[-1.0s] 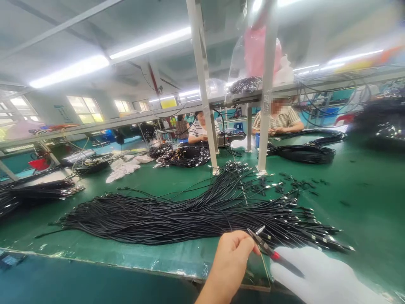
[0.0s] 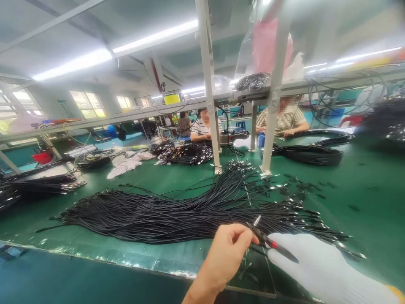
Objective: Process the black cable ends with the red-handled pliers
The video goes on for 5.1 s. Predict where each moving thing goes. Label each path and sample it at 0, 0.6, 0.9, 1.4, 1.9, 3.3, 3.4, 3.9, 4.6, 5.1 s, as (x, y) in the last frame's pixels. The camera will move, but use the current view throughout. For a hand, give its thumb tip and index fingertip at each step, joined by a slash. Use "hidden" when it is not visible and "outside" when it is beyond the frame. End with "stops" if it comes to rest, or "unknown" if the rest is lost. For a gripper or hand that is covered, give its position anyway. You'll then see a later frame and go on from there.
red-handled pliers: (273, 245) (288, 255) (285, 252) (269, 234) hidden (280, 250) (282, 253) (284, 253) (284, 257) (281, 261)
black cable with metal plug: (232, 223) (242, 228) (236, 222) (238, 217) (236, 221) (232, 218) (233, 222) (238, 227) (236, 228) (236, 231)
left hand: (252, 234)/(258, 249) (256, 247)/(262, 244) (251, 236)/(260, 256) (252, 224)/(250, 236) (253, 237)/(259, 235) (246, 235)/(255, 246) (247, 240)/(257, 241) (260, 238)/(268, 264) (254, 238)/(260, 260) (254, 240)/(259, 266)
right hand: (271, 246)/(268, 248) (289, 268)/(318, 293) (293, 262)/(304, 279) (267, 236)/(261, 238) unknown

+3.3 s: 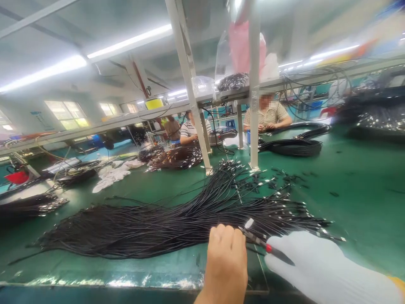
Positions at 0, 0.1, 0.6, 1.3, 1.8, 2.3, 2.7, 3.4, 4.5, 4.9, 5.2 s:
red-handled pliers: (268, 248) (270, 251) (273, 250) (272, 255) (272, 259) (268, 257) (262, 250) (271, 257) (272, 260) (267, 258) (266, 262)
black cable with metal plug: (220, 222) (222, 226) (227, 231) (225, 232) (225, 235) (220, 234) (223, 227) (217, 233) stops
left hand: (234, 238)/(244, 248) (236, 243)/(246, 242) (248, 239)/(256, 265) (243, 240)/(249, 262) (242, 242)/(249, 268) (243, 249)/(244, 262) (241, 236)/(243, 256) (237, 249)/(249, 266) (236, 252)/(245, 241) (236, 244)/(246, 259) (237, 249)/(245, 246)
right hand: (273, 257)/(279, 269) (275, 263)/(287, 283) (276, 256)/(280, 261) (266, 268)/(286, 301) (271, 271)/(277, 280) (282, 271)/(276, 276) (262, 253)/(264, 260) (276, 257)/(275, 259) (284, 273)/(283, 275) (274, 268)/(277, 280) (270, 270)/(283, 303)

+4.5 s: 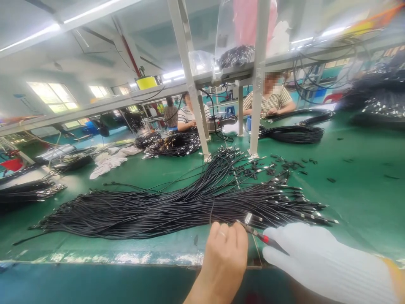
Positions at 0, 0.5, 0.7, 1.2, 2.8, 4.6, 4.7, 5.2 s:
red-handled pliers: (265, 240) (261, 238) (260, 242) (282, 200) (280, 195) stops
black cable with metal plug: (211, 217) (215, 215) (213, 216) (219, 216) (219, 225) (221, 228) (223, 227) (219, 229)
left hand: (232, 234)/(241, 224) (232, 227)/(241, 240) (233, 232)/(240, 228) (231, 230)/(235, 246) (241, 248)/(251, 260) (254, 255)/(263, 261) (255, 256)/(266, 266) (250, 256)/(261, 262)
right hand: (276, 251)/(275, 253) (267, 247)/(269, 257) (264, 249)/(274, 276) (283, 207)/(287, 204) (260, 235)/(257, 245) (293, 246)/(283, 238) (287, 249)/(272, 246) (319, 220)/(310, 217)

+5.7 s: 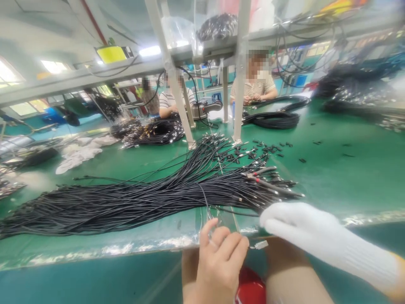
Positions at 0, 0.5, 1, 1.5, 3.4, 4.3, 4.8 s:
black cable with metal plug: (208, 211) (204, 213) (198, 214) (206, 216) (205, 214) (197, 217) (212, 235)
left hand: (235, 242)/(249, 242) (235, 241)/(243, 233) (229, 237)/(235, 231) (222, 237)/(231, 237) (167, 184)/(178, 188) (190, 177)/(185, 174) (190, 173)/(184, 178)
right hand: (267, 219)/(274, 232) (247, 242)/(264, 249) (284, 196)/(284, 208) (274, 216)/(268, 208) unknown

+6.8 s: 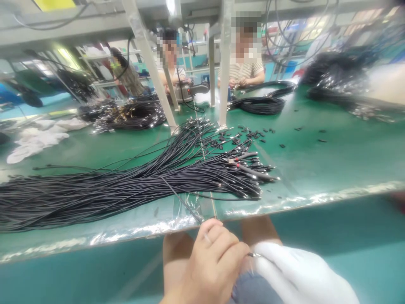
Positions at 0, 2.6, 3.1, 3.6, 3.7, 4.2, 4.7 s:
red-handled pliers: (239, 164) hidden hidden (257, 251) (252, 257) (241, 270) (240, 268)
black cable with metal plug: (189, 209) (168, 217) (179, 212) (198, 206) (199, 205) (201, 207) (200, 208)
left hand: (244, 251)/(249, 254) (134, 254)/(146, 250) (180, 264)/(177, 264) (204, 250)/(212, 247) (205, 251)/(214, 248) (208, 254)/(213, 258) (207, 254)/(212, 259)

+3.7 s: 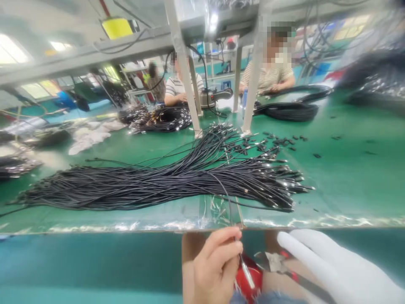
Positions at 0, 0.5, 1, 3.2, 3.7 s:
red-handled pliers: (291, 268) (281, 278) (275, 277) hidden (277, 274)
left hand: (235, 252)/(249, 249) (238, 256)/(247, 260) (236, 256)/(245, 261) (237, 255)/(250, 258) (238, 254)/(246, 258)
right hand: (304, 269)/(286, 244) (297, 270)/(273, 244) (298, 266)/(270, 246) unknown

